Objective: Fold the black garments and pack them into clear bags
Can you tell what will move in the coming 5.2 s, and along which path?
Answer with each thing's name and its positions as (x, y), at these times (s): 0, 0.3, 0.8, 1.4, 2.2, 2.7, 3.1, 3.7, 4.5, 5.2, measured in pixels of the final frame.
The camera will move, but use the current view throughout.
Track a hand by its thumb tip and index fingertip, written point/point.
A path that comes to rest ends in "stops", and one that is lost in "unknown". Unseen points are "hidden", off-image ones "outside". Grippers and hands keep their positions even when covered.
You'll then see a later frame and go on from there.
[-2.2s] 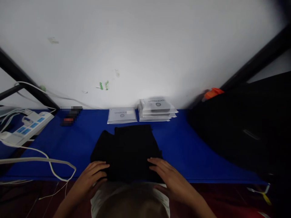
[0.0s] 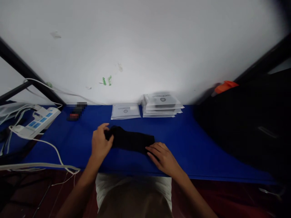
black garment: (130, 140) (135, 140) (136, 139) (140, 150) (135, 150) (134, 148) (144, 131) (135, 142) hidden hidden
clear plastic bag with logo: (126, 111) (126, 111) (126, 111) (127, 111) (131, 131) (136, 135) (143, 132) (134, 139) (162, 95) (164, 95)
left hand: (110, 133)/(108, 124) (125, 139)/(123, 127) (127, 142)/(128, 137) (124, 121)/(126, 119) (124, 149)/(138, 136) (126, 152)/(138, 144) (125, 143)/(130, 144) (122, 149)/(125, 151) (123, 152)/(123, 141) (135, 129)/(133, 119)
right hand: (150, 153)/(144, 148) (150, 153)/(145, 148) (148, 157)/(141, 151) (138, 175)/(135, 150) (140, 148)/(132, 138) (132, 148)/(125, 139) (130, 147)/(126, 144) (151, 138)/(147, 134) (159, 107)/(161, 96) (137, 133)/(136, 124)

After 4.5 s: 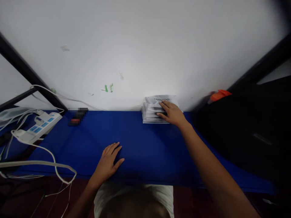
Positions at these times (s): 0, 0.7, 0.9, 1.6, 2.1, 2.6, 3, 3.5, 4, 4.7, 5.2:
clear plastic bag with logo: (160, 102) (162, 103) (162, 103) (162, 103) (162, 103) (162, 103) (162, 103) (162, 103) (162, 103) (153, 108) (129, 131)
left hand: (123, 159)/(123, 147) (134, 135)/(133, 125) (134, 136)/(133, 127) unknown
right hand: (157, 113)/(159, 103) (137, 139)/(136, 130) (137, 139)/(136, 130) (138, 138)/(135, 130) (138, 138)/(135, 130) (138, 138)/(135, 130) (138, 138)/(135, 130) (139, 138)/(135, 130) (152, 125)/(147, 119) (157, 115)/(151, 110) (136, 145)/(131, 138)

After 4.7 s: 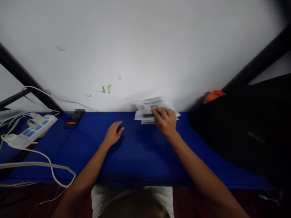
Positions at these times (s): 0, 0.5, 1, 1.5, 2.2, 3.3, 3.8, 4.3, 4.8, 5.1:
black garment: hidden hidden hidden hidden (130, 133) (136, 145) (138, 147) (122, 145) (128, 145) (135, 149)
clear plastic bag with logo: (151, 108) (127, 132) (121, 130) (134, 128) (130, 129) (126, 117) stops
left hand: (123, 127)/(123, 122) (134, 152)/(137, 134) (133, 141)/(136, 138) (120, 130)/(121, 132) (121, 131)/(121, 132) (127, 127)/(124, 121) (133, 152)/(136, 133) (93, 143)/(95, 131) (119, 153)/(121, 145) (117, 143)/(118, 142)
right hand: (155, 116)/(150, 111) (134, 146)/(130, 139) (140, 141)/(135, 140) (154, 136)/(150, 137) (146, 137)/(141, 136) (153, 148)/(137, 141) (140, 154)/(138, 142) (147, 152)/(143, 148) (158, 154)/(152, 150) (158, 140)/(155, 139)

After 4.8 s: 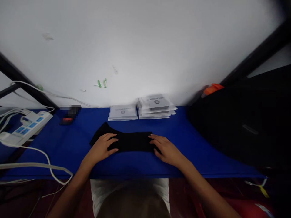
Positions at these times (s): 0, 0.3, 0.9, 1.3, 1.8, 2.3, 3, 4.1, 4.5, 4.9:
black garment: (125, 140) (133, 144) (130, 136) (128, 159) stops
clear plastic bag with logo: (156, 102) (156, 102) (156, 102) (156, 102) (153, 103) (127, 132) (121, 137) (133, 138) (131, 134) (129, 132)
left hand: (116, 148)/(119, 140) (114, 139)/(116, 137) (113, 138)/(112, 138) (113, 157)/(112, 155) (115, 156)/(109, 136) (123, 145)/(124, 142) (137, 144)/(140, 146) (128, 142)/(129, 143) (124, 138)/(127, 138) (118, 135)/(128, 127)
right hand: (156, 149)/(150, 144) (156, 135)/(153, 134) (149, 136)/(147, 137) (157, 133)/(156, 132) (163, 107)/(156, 101) (134, 135)/(128, 131) (142, 144)/(136, 144) (156, 144)/(148, 143) (133, 147)/(125, 137) (135, 163)/(127, 157)

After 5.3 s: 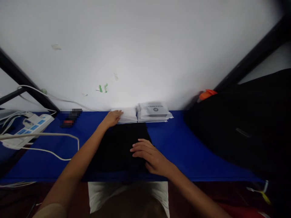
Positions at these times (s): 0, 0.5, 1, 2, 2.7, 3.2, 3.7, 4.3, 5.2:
black garment: (139, 159) (138, 145) (127, 145) (126, 140) (123, 147) (126, 146) (128, 151) (125, 162) (125, 162)
clear plastic bag with logo: (155, 110) (155, 110) (155, 110) (155, 110) (155, 110) (155, 110) (155, 110) (153, 110) (127, 141)
left hand: (120, 118)/(124, 113) (139, 156)/(139, 130) (112, 147)/(113, 137) (108, 122)/(109, 122) (105, 129)/(104, 126) (114, 126)/(112, 124) (111, 150)/(110, 149) (118, 152)/(111, 139) (110, 145)/(112, 145)
right hand: (146, 160)/(132, 157) (147, 150)/(134, 145) (151, 145)/(143, 148) (145, 127)/(145, 126) (137, 145)/(136, 138) (139, 145)/(139, 139) (150, 150)/(146, 151) (156, 119)/(151, 112) (144, 146)/(139, 145)

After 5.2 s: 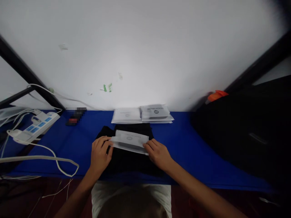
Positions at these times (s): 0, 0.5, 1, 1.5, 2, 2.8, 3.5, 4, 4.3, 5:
clear plastic bag with logo: (130, 142) (128, 141) (134, 146) (134, 146) (134, 140) (130, 118) (126, 115) stops
black garment: hidden hidden (133, 155) (137, 156) (135, 152) (137, 178) (133, 147) (129, 146) (121, 147) (123, 147)
left hand: (113, 145)/(115, 145) (130, 149)/(134, 150) (118, 154)/(118, 150) (129, 148)/(129, 150) (130, 149)/(133, 148) (115, 119)/(122, 114) (136, 157)/(137, 134) (120, 151)/(123, 136) (99, 143)/(98, 136) (101, 130)/(99, 126)
right hand: (148, 147)/(142, 146) (145, 150)/(136, 147) (156, 148)/(146, 145) (152, 157)/(143, 154) (135, 152)/(132, 149) (139, 173)/(130, 170) (147, 154)/(133, 147) (145, 151)/(138, 152) (152, 147)/(142, 148) (162, 149)/(149, 147)

